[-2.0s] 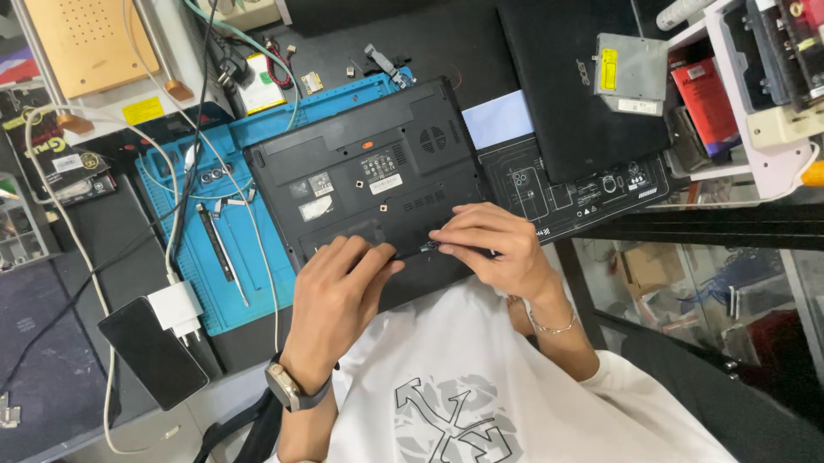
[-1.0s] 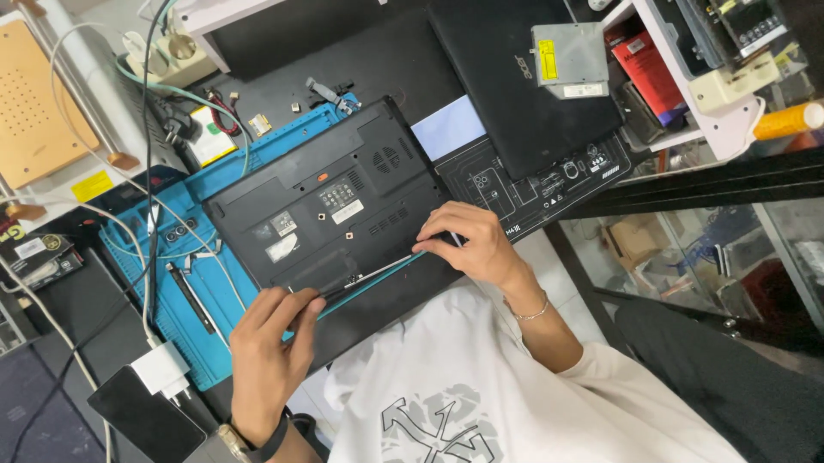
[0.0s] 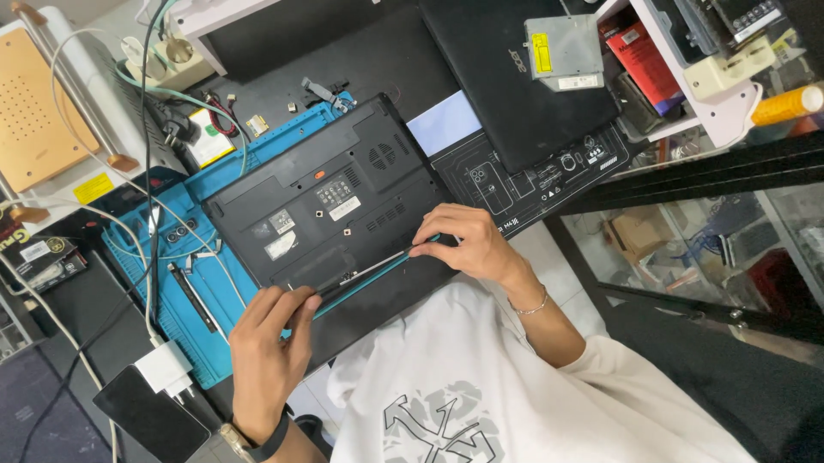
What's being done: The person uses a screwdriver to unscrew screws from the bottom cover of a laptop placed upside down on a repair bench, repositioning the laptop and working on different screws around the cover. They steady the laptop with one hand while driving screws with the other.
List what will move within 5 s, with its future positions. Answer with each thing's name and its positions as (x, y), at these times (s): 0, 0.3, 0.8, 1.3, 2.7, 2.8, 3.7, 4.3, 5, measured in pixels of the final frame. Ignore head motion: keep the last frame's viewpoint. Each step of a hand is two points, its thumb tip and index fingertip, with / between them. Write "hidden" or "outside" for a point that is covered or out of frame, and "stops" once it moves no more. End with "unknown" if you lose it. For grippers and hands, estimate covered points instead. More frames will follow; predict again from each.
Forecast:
black upside-down laptop with stickers: (332, 210) (332, 210) (332, 210) (332, 210) (336, 223) (332, 221) (358, 233) (358, 243) (359, 243)
black-handled screwdriver: (348, 279) (349, 278) (348, 275) (354, 274) (296, 263) (294, 263) (314, 237) (342, 227) (376, 183)
left hand: (315, 300)/(309, 293) (318, 298)/(310, 292) (314, 296)/(308, 291) (324, 292)/(316, 287) (269, 290)/(264, 289) (264, 291)/(260, 290) (288, 268)/(281, 259) (331, 256)/(315, 257) (353, 231)/(336, 212)
right hand: (414, 253)/(420, 242) (415, 256)/(422, 243) (418, 253)/(424, 242) (416, 256)/(424, 245) (392, 164)/(411, 131) (390, 162)/(409, 129) (437, 196)/(443, 146) (432, 203)/(440, 153) (426, 221)/(443, 161)

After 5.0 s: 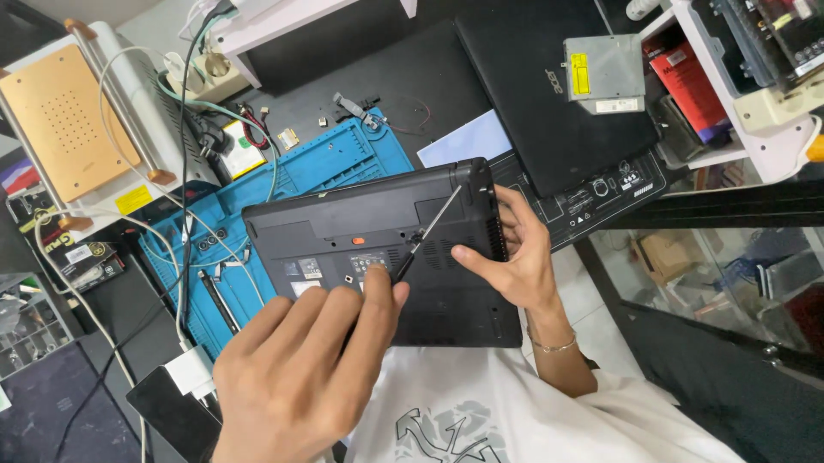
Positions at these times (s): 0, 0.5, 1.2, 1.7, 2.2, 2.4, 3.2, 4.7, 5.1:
black upside-down laptop with stickers: (384, 261) (390, 255) (376, 255) (375, 249) (385, 265) (377, 254) (369, 234) (366, 247) (366, 247)
black-handled screwdriver: (418, 240) (446, 236) (477, 216) (481, 208) (372, 198) (344, 195) (241, 262) (385, 259) (391, 268)
left hand: (391, 289)/(375, 271) (409, 294)/(399, 264) (455, 289)/(451, 266) (468, 289)/(476, 258) (402, 251)/(396, 234) (316, 216)/(299, 221) (246, 296)/(268, 290) (362, 285)/(377, 299) (366, 288)/(378, 300)
right hand: (457, 252)/(480, 188) (452, 264)/(475, 198) (461, 259)/(477, 194) (467, 252)/(478, 194) (451, 250)/(469, 185) (450, 232)/(463, 179) (438, 200)/(446, 162) (392, 265)/(387, 253) (401, 264)/(392, 256)

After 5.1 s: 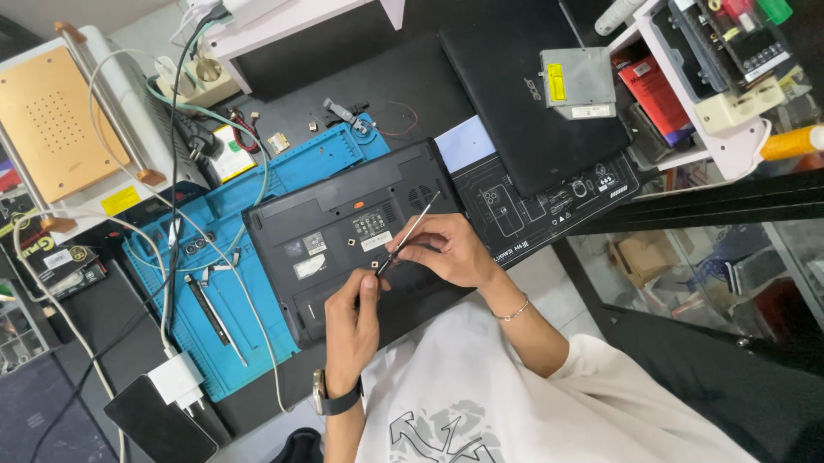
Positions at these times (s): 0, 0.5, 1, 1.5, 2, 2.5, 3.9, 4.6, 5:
black-handled screwdriver: (394, 253) (379, 253) (371, 264) (364, 265) (345, 241) (273, 247) (293, 234) hidden hidden
left hand: (370, 273)/(380, 286) (354, 276)/(355, 273) (340, 286)/(340, 287) (333, 286)/(327, 280) (325, 254)/(317, 252) (260, 271)/(259, 257) (284, 251)/(266, 270) (188, 230)/(172, 251) (199, 221)/(184, 235)
right hand: (403, 249)/(395, 241) (410, 228)/(405, 224) (429, 216)/(423, 212) (422, 239)/(418, 235) (414, 220)/(407, 187) (411, 148)/(436, 134) (428, 139)/(444, 136) (415, 132)/(435, 136) (417, 135)/(438, 133)

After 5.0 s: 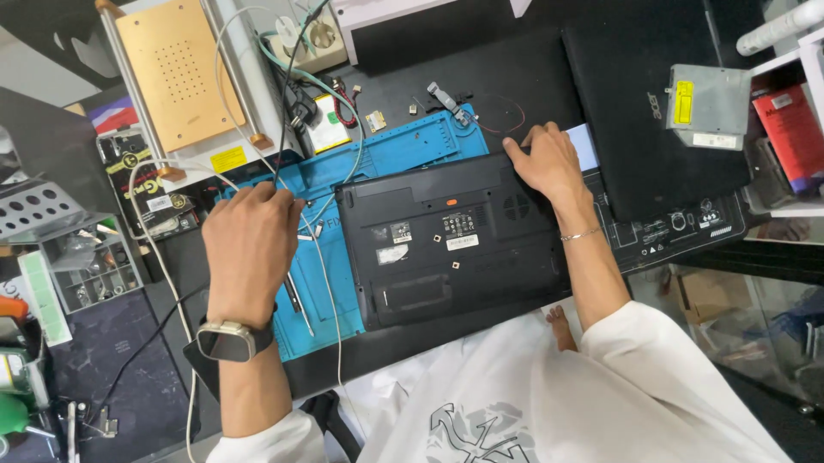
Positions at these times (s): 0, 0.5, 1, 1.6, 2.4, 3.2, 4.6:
black-handled screwdriver: hidden hidden hidden hidden (379, 225) (488, 263) (450, 315)
left hand: (301, 204)/(285, 215) (304, 187)/(305, 184) (315, 181)/(305, 166) (312, 164)/(305, 168) (352, 246)/(347, 242) (459, 293)/(457, 281) (397, 343)/(397, 332)
right hand: (509, 145)/(530, 146) (356, 227)/(370, 174) (354, 229)/(366, 174) (357, 229)/(338, 201) (418, 239)/(414, 203) (488, 260)/(491, 256) (540, 262)/(549, 261)

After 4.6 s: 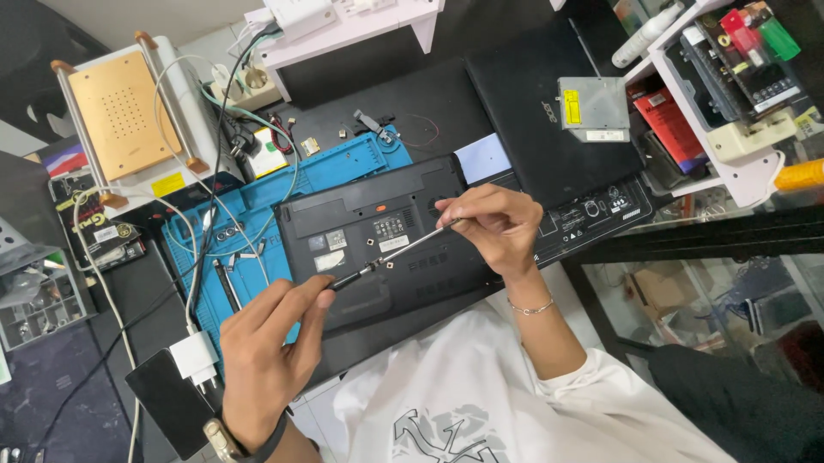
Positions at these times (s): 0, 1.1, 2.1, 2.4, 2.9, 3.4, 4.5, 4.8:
black-handled screwdriver: (373, 266) (313, 214) (302, 211) (249, 244) (235, 232) (229, 231) (248, 321) (243, 315)
left hand: (325, 294)/(323, 280) (295, 226)/(286, 235) (286, 234)/(273, 244) (238, 277)/(236, 277) (276, 242)/(259, 229) (282, 249)/(266, 238) (229, 338)/(225, 340) (225, 335)/(222, 337)
right hand: (452, 218)/(457, 213) (376, 194)/(387, 151) (381, 201)/(400, 163) (392, 218)/(411, 174) (395, 229)/(408, 184) (394, 220)/(402, 199) (375, 196)/(386, 168) (374, 193)/(383, 165)

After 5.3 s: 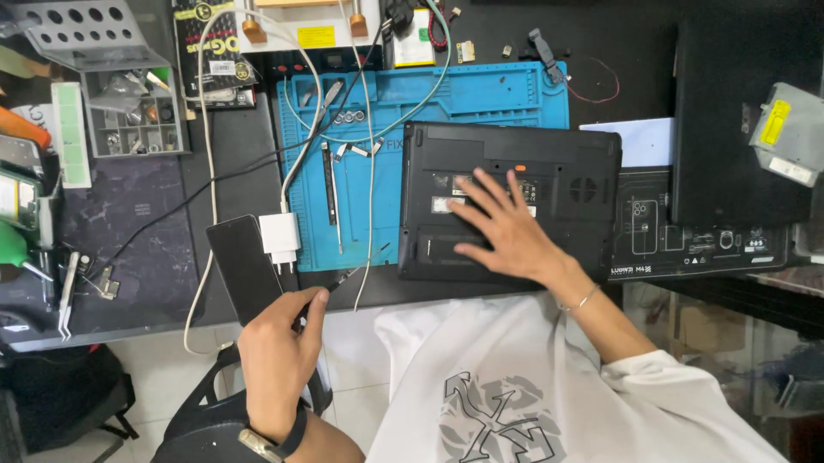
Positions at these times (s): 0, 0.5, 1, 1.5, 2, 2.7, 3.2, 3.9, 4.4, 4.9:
black-handled screwdriver: (342, 278) (368, 248) (392, 237) (451, 235) (478, 236) (489, 218) (508, 179) hidden hidden hidden
left hand: (322, 290)/(318, 287) (353, 261)/(346, 262) (381, 249)/(369, 255) (432, 242)/(421, 241) (459, 244)/(449, 240) (478, 224)/(460, 231) (496, 177)/(473, 184) (514, 179)/(509, 166) (506, 171)/(497, 162) (521, 167)/(523, 159)
right hand: (462, 245)/(458, 197) (442, 281)/(423, 236) (490, 283)/(491, 255) (495, 284)/(501, 254) (512, 274)/(514, 247) (505, 254)/(505, 225) (502, 247)/(500, 219) (500, 249)/(499, 224) (511, 251)/(509, 226) (506, 244)/(504, 223)

